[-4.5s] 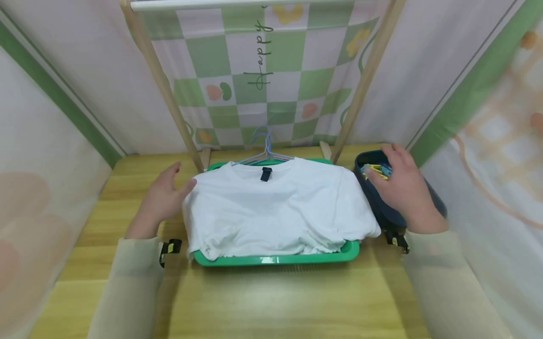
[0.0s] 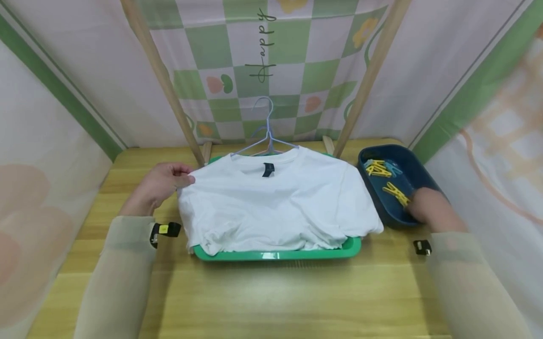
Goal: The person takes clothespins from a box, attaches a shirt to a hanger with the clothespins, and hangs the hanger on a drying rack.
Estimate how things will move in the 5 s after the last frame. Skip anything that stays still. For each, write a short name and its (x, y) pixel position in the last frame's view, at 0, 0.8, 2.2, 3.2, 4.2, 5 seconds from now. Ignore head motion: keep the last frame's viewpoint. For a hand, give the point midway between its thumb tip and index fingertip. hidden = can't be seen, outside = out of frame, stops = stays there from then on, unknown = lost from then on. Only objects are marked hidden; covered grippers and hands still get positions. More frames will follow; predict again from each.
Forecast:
light blue wire hanger: (270, 137) (268, 136) (270, 137) (269, 131) (270, 118) (272, 117)
yellow clothespin: (404, 200) (401, 170) (335, 131) (272, 139) (225, 148) (220, 153)
right hand: (422, 207) (417, 172) (355, 133) (288, 135) (238, 149) (237, 145)

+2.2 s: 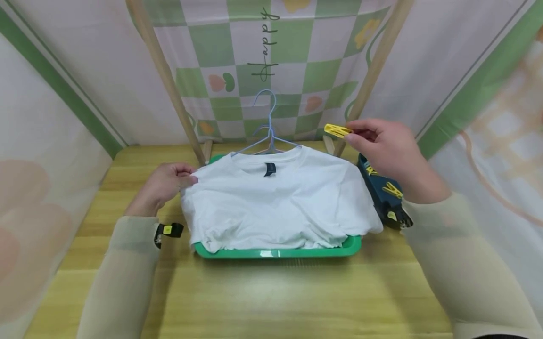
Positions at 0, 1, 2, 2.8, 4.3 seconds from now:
light blue wire hanger: (271, 136) (271, 130) (272, 117) (273, 116) (280, 125)
yellow clothespin: (337, 131) (274, 137) (227, 146) (222, 151) (221, 166)
right hand: (357, 133) (290, 134) (240, 148) (239, 144) (222, 152)

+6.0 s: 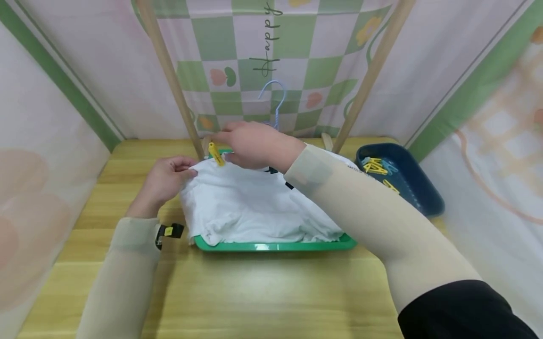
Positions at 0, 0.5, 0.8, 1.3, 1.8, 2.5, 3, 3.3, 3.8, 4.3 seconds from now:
light blue wire hanger: (277, 122) (275, 120) (274, 124) (274, 132) stops
right hand: (230, 149) (251, 153) (278, 151) (341, 140) (385, 146) (401, 167) (397, 181) stops

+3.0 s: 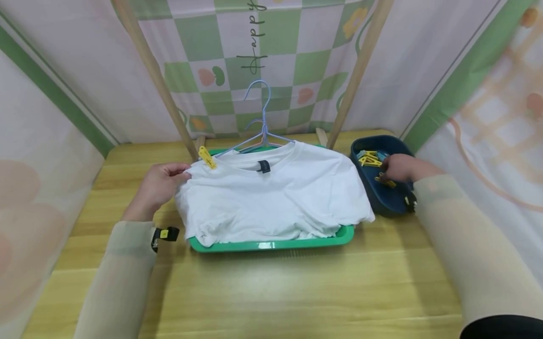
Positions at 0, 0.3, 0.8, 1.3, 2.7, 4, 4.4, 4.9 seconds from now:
yellow clothespin: (386, 181) (387, 181) (385, 182) (385, 182) (386, 171) (377, 146) (366, 138) (352, 131)
right hand: (392, 174) (391, 175) (389, 176) (388, 174) (400, 164) (393, 137) (383, 129) (371, 123)

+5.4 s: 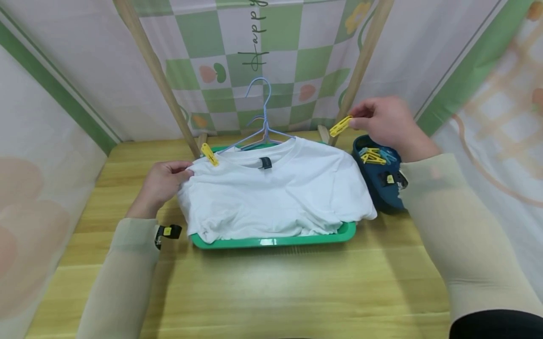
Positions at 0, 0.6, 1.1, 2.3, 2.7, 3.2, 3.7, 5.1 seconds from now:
yellow clothespin: (341, 126) (328, 129) (319, 134) (314, 138) (314, 138) (314, 138) (318, 140) hidden
right hand: (361, 117) (348, 121) (340, 127) (330, 134) (334, 141) (339, 149) (350, 157) unknown

